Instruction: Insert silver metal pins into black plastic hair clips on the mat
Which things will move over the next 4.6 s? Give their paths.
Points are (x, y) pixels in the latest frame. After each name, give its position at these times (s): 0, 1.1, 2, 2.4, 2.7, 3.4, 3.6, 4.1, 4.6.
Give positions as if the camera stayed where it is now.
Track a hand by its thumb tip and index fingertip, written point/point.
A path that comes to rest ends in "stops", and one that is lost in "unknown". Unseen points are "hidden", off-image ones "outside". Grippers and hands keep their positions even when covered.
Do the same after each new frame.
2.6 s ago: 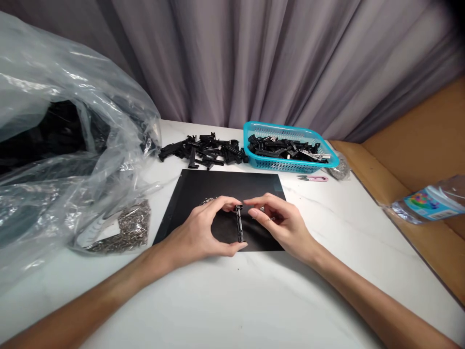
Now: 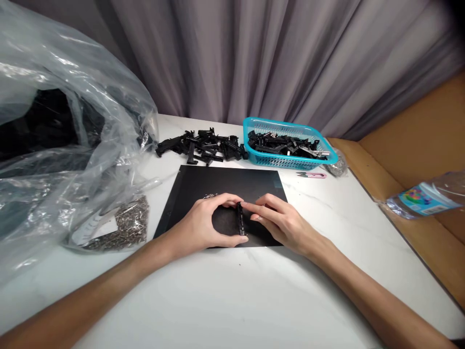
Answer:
right hand: (257, 217)/(240, 206) (260, 214)/(242, 204) (256, 220)/(239, 208) (256, 222)/(238, 208) (257, 218)/(240, 207) (245, 201)/(249, 205) (243, 204)/(248, 206) (242, 208)/(250, 207) (273, 183)/(263, 194)

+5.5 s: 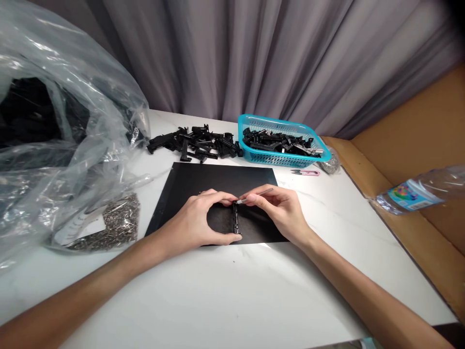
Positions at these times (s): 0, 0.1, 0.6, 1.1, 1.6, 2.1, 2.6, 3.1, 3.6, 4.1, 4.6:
black plastic hair clip: (235, 219) (236, 219) (236, 220) (236, 220) (235, 220) (232, 214) (235, 205) (235, 196) (236, 194) stops
left hand: (240, 237)/(238, 203) (240, 238)/(238, 203) (241, 238)/(240, 204) (241, 238)/(240, 203) (235, 239)/(239, 203) (227, 237)/(239, 190) (229, 223)/(238, 189) (226, 199)/(225, 192) (224, 190)/(228, 192) (223, 187)/(228, 189) (226, 194)/(228, 196)
right hand: (249, 198)/(246, 202) (248, 198)/(246, 201) (248, 199)/(245, 203) (247, 201)/(245, 205) (262, 187)/(256, 191) (245, 207)/(238, 197) (252, 203)/(246, 192) (251, 205)/(249, 198) (254, 202)/(252, 194) (254, 199)/(254, 191) (251, 195)/(250, 188)

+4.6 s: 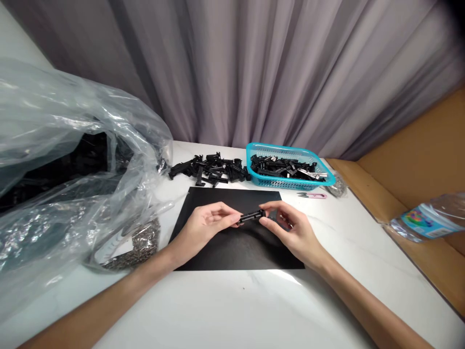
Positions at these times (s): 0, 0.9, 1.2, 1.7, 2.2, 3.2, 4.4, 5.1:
black plastic hair clip: (251, 216) (267, 173) stops
black plastic hair clip: hidden hidden hidden hidden (207, 191) (227, 197) (236, 217) (232, 214)
thin metal tool with a pale tip: hidden hidden hidden (238, 231) hidden hidden (270, 237) hidden
left hand: (241, 217)/(242, 218) (210, 198)/(214, 181) (211, 198)/(216, 184) (214, 196)/(222, 186) (211, 192)/(213, 195) (227, 202)/(228, 191) (245, 223)/(243, 217) (224, 196)/(233, 202)
right hand: (264, 219)/(262, 211) (276, 181)/(277, 179) (231, 235)/(229, 224) (235, 226)/(230, 228) (230, 243)/(227, 225) (249, 223)/(244, 223) (252, 224)/(252, 220) (253, 221)/(250, 223)

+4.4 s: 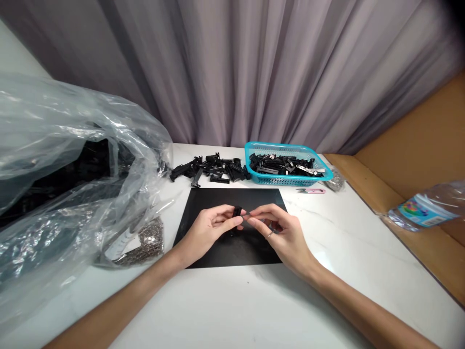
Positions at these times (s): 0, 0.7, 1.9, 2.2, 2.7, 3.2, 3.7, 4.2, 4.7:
black plastic hair clip: (237, 215) (233, 212) (239, 217) (238, 219) (239, 221) (239, 222) (240, 224) (238, 228) (239, 229)
thin metal tool with a pale tip: (270, 233) hidden hidden hidden hidden (255, 244) (257, 237) (257, 237) (259, 233)
left hand: (245, 221)/(243, 215) (224, 196)/(233, 201) (244, 236)/(240, 202) (240, 235)/(246, 200) (237, 234)/(247, 202) (236, 231)/(247, 205) (237, 229)/(249, 208) (239, 232)/(249, 208) (240, 232)/(250, 211)
right hand: (251, 221)/(252, 217) (253, 219)/(250, 221) (250, 227)/(248, 230) (249, 232)/(245, 235) (246, 234)/(243, 236) (247, 236)/(241, 241) (246, 237)/(244, 240) (244, 240)/(246, 242) (244, 241)/(245, 244)

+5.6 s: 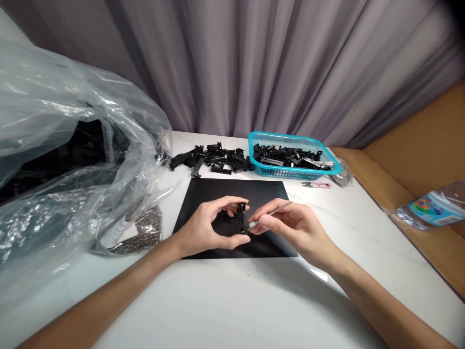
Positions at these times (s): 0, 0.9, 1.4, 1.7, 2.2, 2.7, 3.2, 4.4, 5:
black plastic hair clip: (242, 218) (240, 227) (242, 228) (242, 221) (240, 216) (243, 222) (245, 227) stops
thin metal tool with a pale tip: (267, 215) (253, 235) (293, 190) (291, 190) (288, 190) (294, 197) hidden hidden hidden
left hand: (244, 239)/(247, 204) (244, 248)/(246, 218) (243, 247)/(250, 214) (245, 240)/(248, 205) (245, 233)/(246, 200) (246, 240)/(249, 207) (250, 245)/(252, 212) (251, 251)/(251, 216) (251, 251)/(247, 217)
right hand: (261, 218)/(255, 221) (253, 237)/(246, 242) (290, 189)/(279, 201) (286, 205)/(270, 204) (284, 200)/(268, 196) (279, 190)/(278, 193) (274, 202)/(268, 204) (258, 214)/(254, 209) (251, 213)/(251, 216)

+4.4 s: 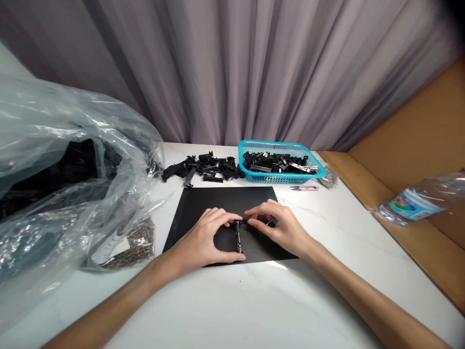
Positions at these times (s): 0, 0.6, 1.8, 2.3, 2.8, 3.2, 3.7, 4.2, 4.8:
black plastic hair clip: (238, 237) (238, 236) (239, 237) (238, 236) (239, 236) (240, 236) (230, 217) (232, 221) (238, 233)
left hand: (244, 258)/(243, 223) (244, 258)/(239, 225) (245, 256)/(240, 226) (243, 256)/(240, 223) (245, 257)/(239, 226) (244, 255)/(240, 225) (235, 232)/(232, 202) (236, 236)/(233, 207) (242, 254)/(240, 221)
right hand: (250, 221)/(245, 217) (243, 220)/(243, 224) (246, 225)/(237, 227) (274, 200)/(258, 207) (251, 233)/(237, 223) (247, 229)/(236, 223) (248, 238)/(238, 235) (249, 230)/(246, 233) (248, 220)/(244, 220)

